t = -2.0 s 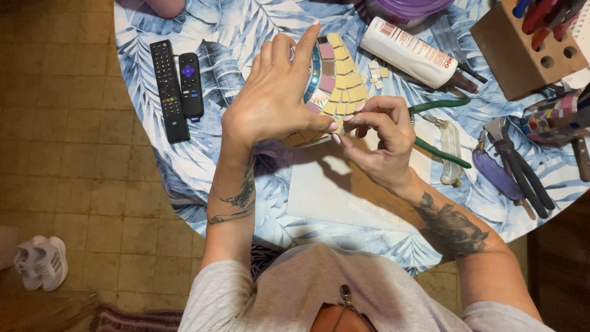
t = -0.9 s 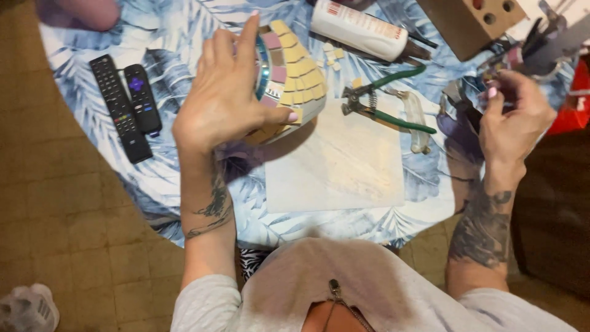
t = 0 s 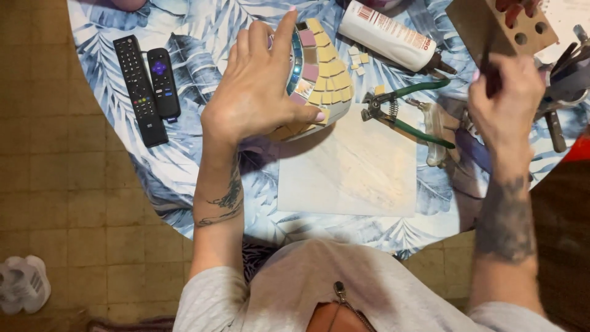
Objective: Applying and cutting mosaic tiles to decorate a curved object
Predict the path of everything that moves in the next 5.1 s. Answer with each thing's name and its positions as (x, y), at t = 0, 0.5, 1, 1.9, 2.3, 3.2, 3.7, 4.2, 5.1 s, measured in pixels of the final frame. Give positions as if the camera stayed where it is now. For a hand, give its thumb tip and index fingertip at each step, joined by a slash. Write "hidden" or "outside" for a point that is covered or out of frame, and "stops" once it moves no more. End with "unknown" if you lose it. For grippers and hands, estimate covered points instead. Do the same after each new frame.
thin black marker pen: (486, 57) (420, 135) (385, 89) (379, 169) (363, 169) stops
small black pen cap: hidden (357, 141) hidden hidden (377, 136) stops
right hand: (479, 72)/(480, 70) (390, 136)/(376, 137) (383, 106)/(369, 101) (352, 145)/(360, 139) (339, 146)/(343, 141) stops

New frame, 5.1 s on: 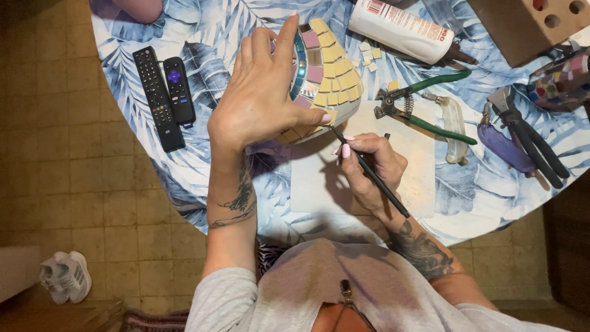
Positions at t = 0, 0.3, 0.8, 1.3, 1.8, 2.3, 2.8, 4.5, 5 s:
mosaic-tiled pot: (311, 80) (311, 80) (311, 80) (311, 80) (310, 81) (310, 80) (310, 82) (267, 21) (259, 34)
thin black marker pen: (371, 172) (371, 173) (371, 173) (381, 184) (378, 138) (374, 137) (374, 138) (425, 134) (421, 130)
small yellow tile: (330, 117) (330, 117) (330, 118) (331, 117) (332, 120) (331, 120) (329, 120) (378, 121) (373, 120)
left hand: (331, 119)/(294, 17) (331, 119)/(294, 18) (330, 119)/(293, 17) (330, 120)/(294, 18) (329, 120)/(296, 19) (328, 119)/(295, 19) (336, 101)/(294, 17) outside (303, 33)/(275, 49)
right hand: (346, 148)/(351, 145) (345, 149)/(351, 145) (346, 150)/(351, 146) (362, 154)/(359, 143) (330, 133)/(360, 108) (331, 130)/(357, 108) (336, 128)/(355, 107) (380, 129)/(400, 111) (375, 128)/(395, 106)

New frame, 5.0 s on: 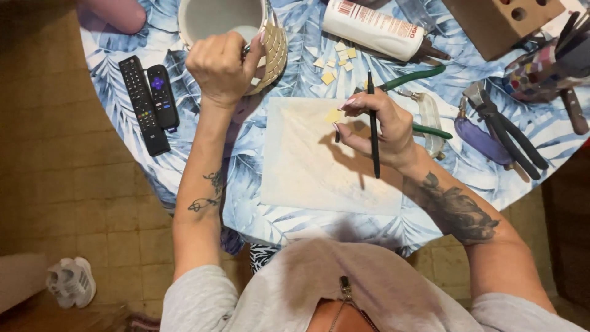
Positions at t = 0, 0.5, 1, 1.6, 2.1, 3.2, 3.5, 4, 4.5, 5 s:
thin black marker pen: (373, 124) (347, 130) (288, 63) stops
small yellow tile: (333, 116) (317, 121) (321, 109) (326, 95) (325, 86) (316, 84) (318, 88) stops
green-handled tile nippers: (404, 101) (404, 101) (404, 101) (432, 79) (438, 59) (363, 101) stops
left hand: (260, 36)/(239, 52) (311, 122)/(310, 113) (293, 117)/(291, 114) (327, 91)/(326, 89) (325, 86)/(327, 78) (313, 89)/(314, 78) (315, 90)/(316, 81) (314, 93)/(315, 83) (314, 92)/(315, 84) (318, 89)/(319, 81)
right hand: (336, 125)/(351, 102) (316, 128)/(323, 111) (327, 66)/(313, 45) (429, 91)/(446, 101) (423, 84)/(427, 60) (379, 115)/(368, 86) (378, 117)/(368, 88) (379, 115)/(369, 89) (380, 112)/(370, 93) (381, 112)/(373, 97)

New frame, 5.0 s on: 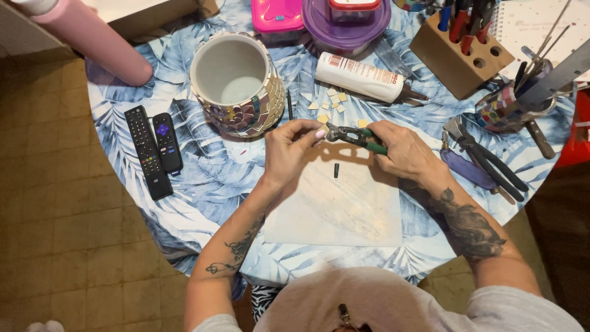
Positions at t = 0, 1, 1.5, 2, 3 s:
small yellow tile: (324, 129) (330, 102) (331, 100) (338, 104) (321, 135)
green-handled tile nippers: (358, 137) (363, 112) (365, 110) (399, 124) (424, 128)
left hand: (321, 131)/(322, 125) (329, 106)/(329, 98) (329, 103)/(331, 95) (336, 114)/(335, 100) (319, 145)/(319, 131)
right hand: (376, 148)/(367, 135) (378, 127)/(369, 111) (379, 125)/(373, 110) (396, 139)/(421, 107) (343, 122)/(349, 120)

